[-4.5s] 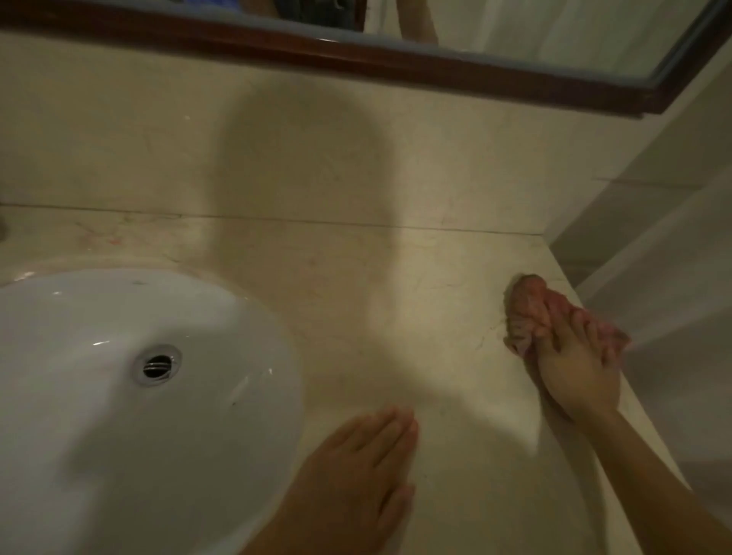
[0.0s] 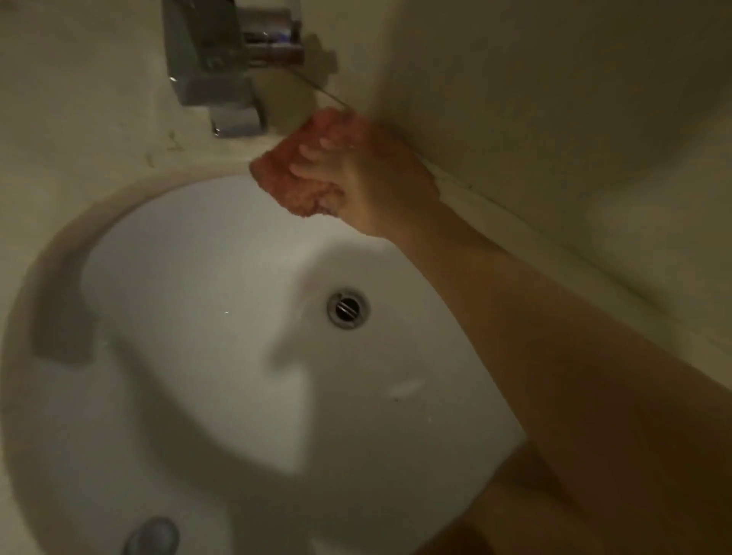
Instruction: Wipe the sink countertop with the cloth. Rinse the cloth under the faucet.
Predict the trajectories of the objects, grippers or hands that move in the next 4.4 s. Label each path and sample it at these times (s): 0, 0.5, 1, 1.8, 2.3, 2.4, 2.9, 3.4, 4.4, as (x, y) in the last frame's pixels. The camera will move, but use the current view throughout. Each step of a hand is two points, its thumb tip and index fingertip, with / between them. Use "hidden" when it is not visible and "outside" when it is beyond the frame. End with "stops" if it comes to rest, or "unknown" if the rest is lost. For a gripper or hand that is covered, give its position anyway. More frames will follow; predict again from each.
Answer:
pink cloth: hidden hidden hidden (251, 288) (196, 233) (194, 225) (210, 220) (240, 194) (250, 230)
chrome faucet handle: (278, 32) (278, 32) (278, 32) (278, 32) (278, 24) (282, 24) (295, 21) stops

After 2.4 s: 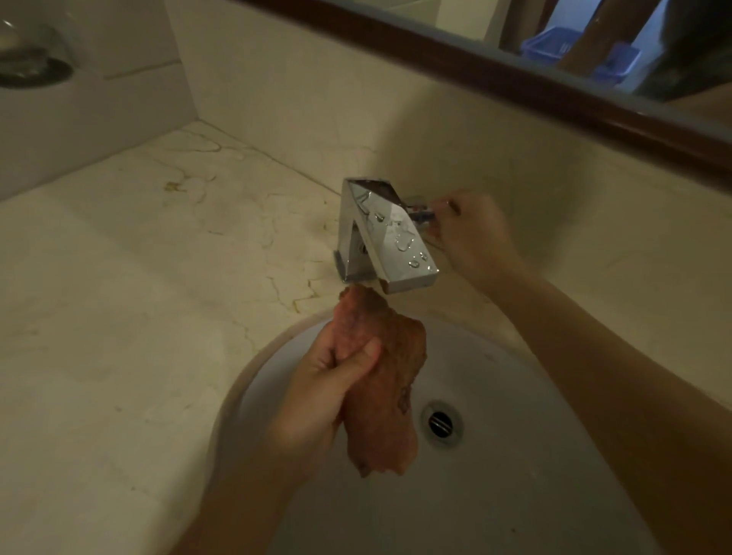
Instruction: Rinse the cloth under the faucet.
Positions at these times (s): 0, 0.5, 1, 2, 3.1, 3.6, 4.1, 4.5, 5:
pink cloth: (380, 381) (391, 376) (407, 349) (399, 372) (409, 346) (405, 342) (400, 332) (409, 355) (400, 371)
left hand: (380, 346)/(384, 313) (379, 324)/(392, 299) (436, 340)/(433, 335) (396, 319)/(406, 325) (403, 378)/(390, 384) (409, 362)/(396, 328) (399, 368)/(398, 333) (408, 343)/(409, 312) (385, 304)/(414, 336)
right hand: (441, 202)/(429, 227) (456, 221)/(447, 222) (443, 309)/(391, 329) (406, 306)/(375, 333) (427, 286)/(423, 298) (414, 358)/(413, 353) (419, 324)/(425, 287) (397, 403)/(387, 346) (380, 375)/(368, 371)

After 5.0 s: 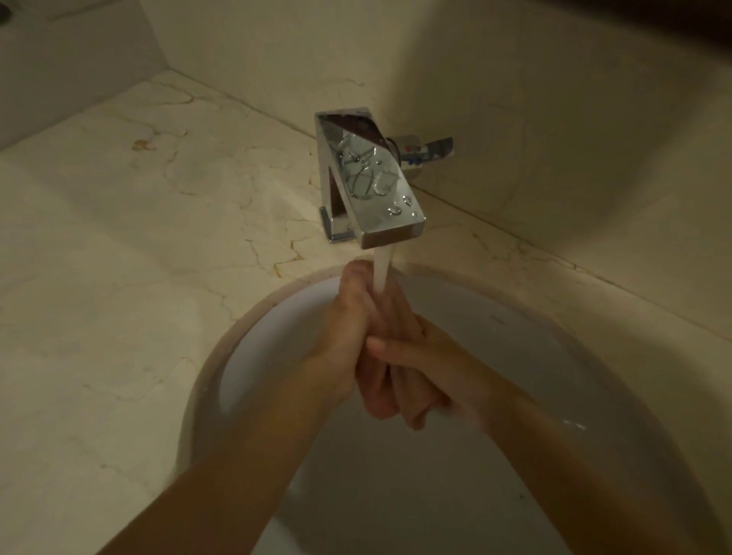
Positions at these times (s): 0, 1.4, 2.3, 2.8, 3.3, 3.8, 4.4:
pink cloth: (391, 338) (386, 325) (407, 318) (379, 306) (377, 317) (392, 325) (412, 324)
left hand: (374, 263)/(408, 298) (407, 255)/(399, 262) (401, 269)/(393, 271) (357, 264)/(360, 245) (379, 258)/(399, 302) (380, 280)/(401, 245) (396, 254)/(407, 292)
right hand: (365, 343)/(356, 338) (358, 343)/(373, 311) (438, 282)/(415, 294) (416, 258)/(388, 269) (341, 339)/(344, 302) (365, 374)/(360, 351) (417, 334)/(364, 328)

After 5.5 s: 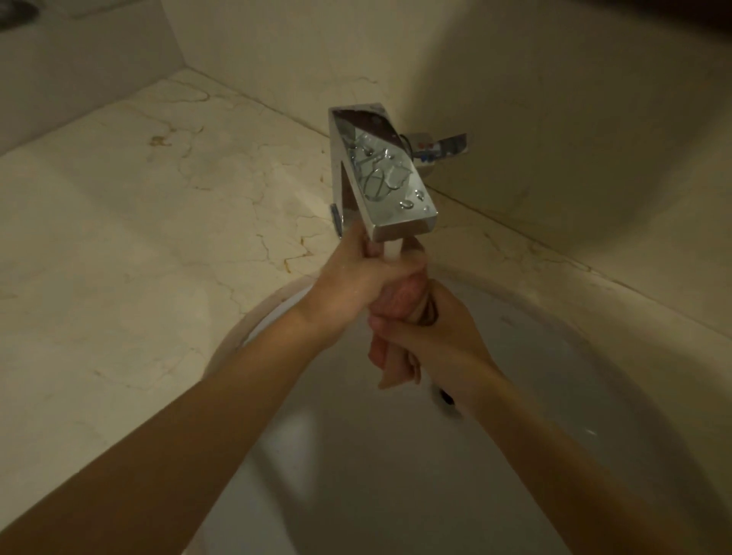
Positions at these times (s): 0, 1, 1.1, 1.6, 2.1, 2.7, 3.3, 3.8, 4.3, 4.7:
pink cloth: (400, 307) (409, 306) (410, 301) (399, 300) (396, 305) (417, 368) (438, 431) (421, 385) (466, 433) (459, 472)
left hand: (430, 253)/(410, 237) (420, 281)/(407, 265) (431, 296)/(409, 266) (410, 313)/(413, 289) (374, 297)/(392, 258) (415, 320)/(444, 306) (406, 372)/(422, 342) (391, 399)/(416, 404) (442, 380)/(443, 306) (444, 402)/(471, 380)
right hand: (370, 322)/(384, 298) (455, 279)/(422, 274) (451, 282)/(422, 275) (476, 201)/(471, 159) (464, 201)/(445, 138) (376, 412)/(377, 366) (422, 520)/(438, 518) (417, 398)/(427, 374) (474, 422)/(429, 462) (435, 546)/(450, 517)

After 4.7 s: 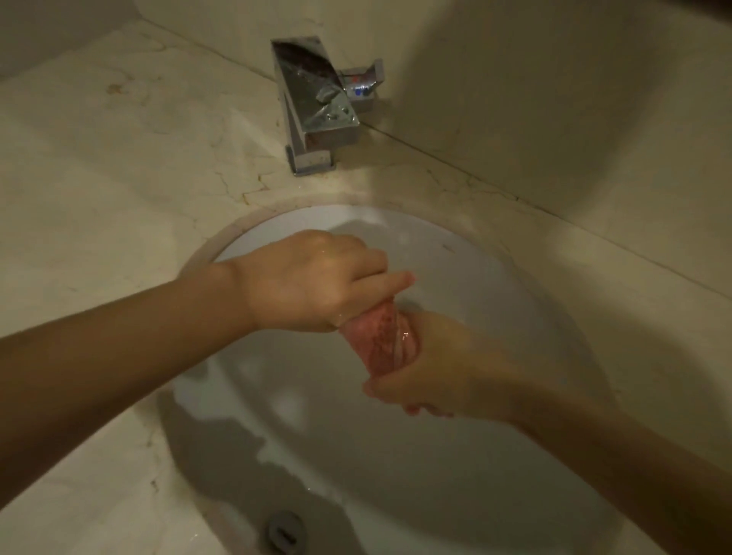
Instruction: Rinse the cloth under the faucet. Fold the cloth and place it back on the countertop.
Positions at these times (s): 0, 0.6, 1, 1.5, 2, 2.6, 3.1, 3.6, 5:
pink cloth: (383, 338) (389, 319) (406, 302) (436, 343) (475, 371) outside hidden hidden hidden
left hand: (373, 287)/(396, 269) (359, 310)/(363, 311) (375, 292)/(378, 216) (426, 298)/(443, 297) (464, 289)/(480, 306) outside outside unknown
right hand: (362, 390)/(375, 370) (384, 339)/(397, 327) (385, 326)/(408, 337) (457, 341)/(434, 338) (498, 344)/(478, 348) outside unknown

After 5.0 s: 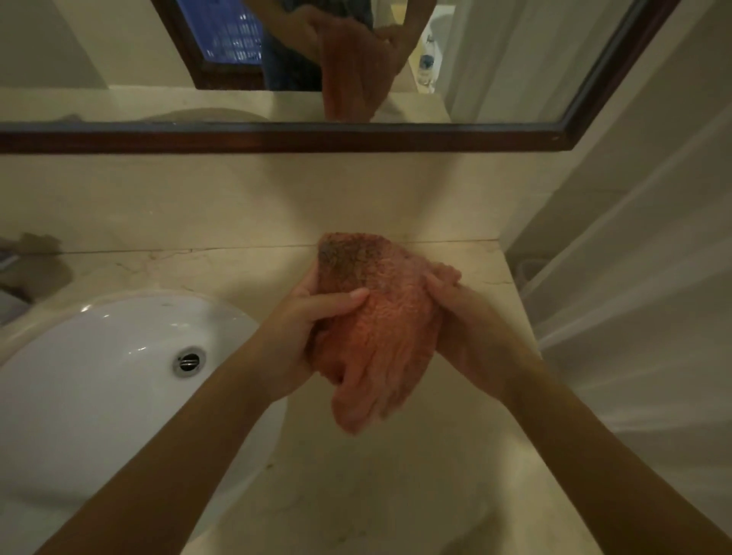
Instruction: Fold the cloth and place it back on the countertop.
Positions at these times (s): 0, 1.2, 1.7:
pink cloth: (372, 320) (472, 286) (471, 277)
left hand: (373, 304)/(377, 250) (458, 282)/(430, 245) (448, 275)/(434, 254)
right hand: (424, 273)/(390, 270) (501, 252)/(497, 254) (495, 256)/(502, 243)

